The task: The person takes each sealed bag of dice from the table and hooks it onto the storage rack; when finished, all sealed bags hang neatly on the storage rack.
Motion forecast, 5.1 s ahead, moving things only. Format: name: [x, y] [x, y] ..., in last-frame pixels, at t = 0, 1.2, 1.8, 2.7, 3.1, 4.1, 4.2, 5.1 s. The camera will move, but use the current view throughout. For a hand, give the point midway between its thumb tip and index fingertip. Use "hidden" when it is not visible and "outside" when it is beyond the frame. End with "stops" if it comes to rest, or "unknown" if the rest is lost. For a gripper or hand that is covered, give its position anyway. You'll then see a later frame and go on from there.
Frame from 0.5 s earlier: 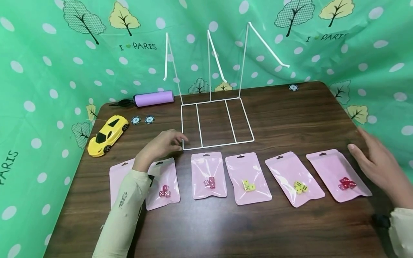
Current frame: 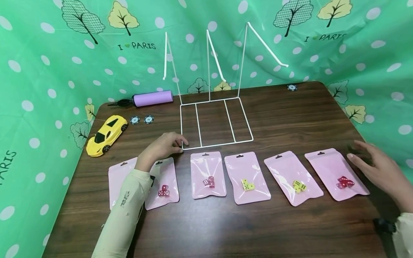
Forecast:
pink bag of red dice: [337, 174] [338, 176] [340, 174] [338, 154] [332, 133] [315, 103] [312, 103] [287, 96]
right hand: [363, 148] [360, 166] [361, 168] [359, 148] [358, 127] [346, 98] [344, 97] [317, 88]

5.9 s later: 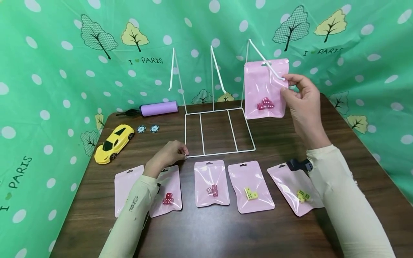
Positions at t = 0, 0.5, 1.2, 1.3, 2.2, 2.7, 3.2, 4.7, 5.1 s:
pink bag of red dice: [265, 89] [254, 74] [252, 68] [252, 66] [250, 63] stops
right hand: [289, 81] [276, 67] [273, 63] [274, 63] [313, 64] [344, 90] [345, 123] [320, 177] [317, 179]

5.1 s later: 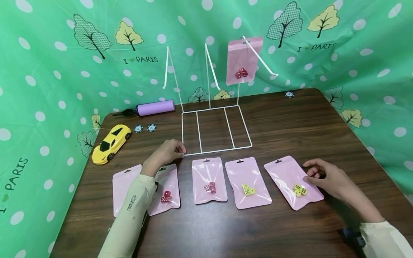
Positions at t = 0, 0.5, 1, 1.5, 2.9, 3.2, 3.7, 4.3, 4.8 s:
pink bag of yellow dice: [294, 183] [293, 185] [292, 180] [287, 157] [278, 104] [271, 101] [258, 86] [252, 75] [253, 74]
right hand: [313, 174] [309, 179] [310, 175] [308, 154] [305, 102] [295, 93] [280, 82] [273, 72] [280, 77]

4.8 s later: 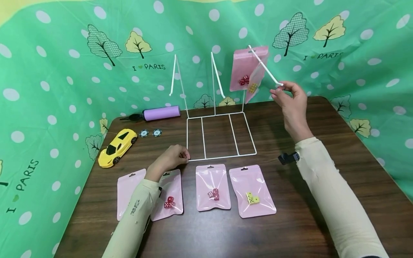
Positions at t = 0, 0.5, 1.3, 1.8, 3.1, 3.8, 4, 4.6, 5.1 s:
pink bag of yellow dice: [252, 191] [252, 191] [252, 191] [252, 191] [251, 192] [253, 167] [252, 160] [241, 139] [229, 124]
right hand: [284, 84] [308, 103] [310, 156] [291, 180] [270, 186] [275, 168] [274, 160] [268, 138] [258, 124]

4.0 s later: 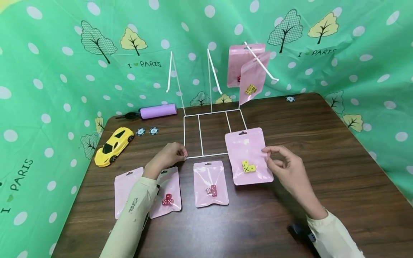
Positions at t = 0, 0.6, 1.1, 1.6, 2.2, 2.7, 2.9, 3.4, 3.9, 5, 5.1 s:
pink bag of yellow dice: [248, 156] [237, 135] [226, 121] [220, 111] [213, 89] [212, 87] [213, 85] stops
left hand: [191, 158] [191, 159] [191, 159] [191, 159] [191, 158] [191, 159] [191, 159] [191, 159] [190, 159] [137, 181] [133, 183]
right hand: [270, 156] [264, 134] [254, 120] [244, 109] [235, 89] [234, 87] [238, 87] [254, 95] [264, 112] [258, 146] [258, 147]

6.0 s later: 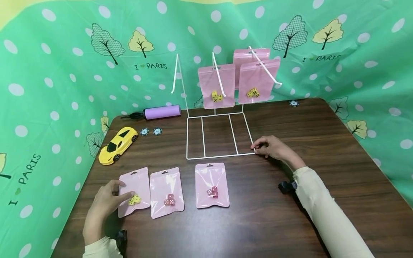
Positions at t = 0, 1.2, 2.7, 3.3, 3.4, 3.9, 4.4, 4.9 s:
pink bag of yellow dice: [134, 191] [131, 191] [165, 129] [184, 118] [186, 117] [186, 109] [186, 93] [184, 86]
left hand: [132, 190] [125, 192] [150, 136] [167, 123] [169, 122] [174, 113] [176, 96] [176, 88]

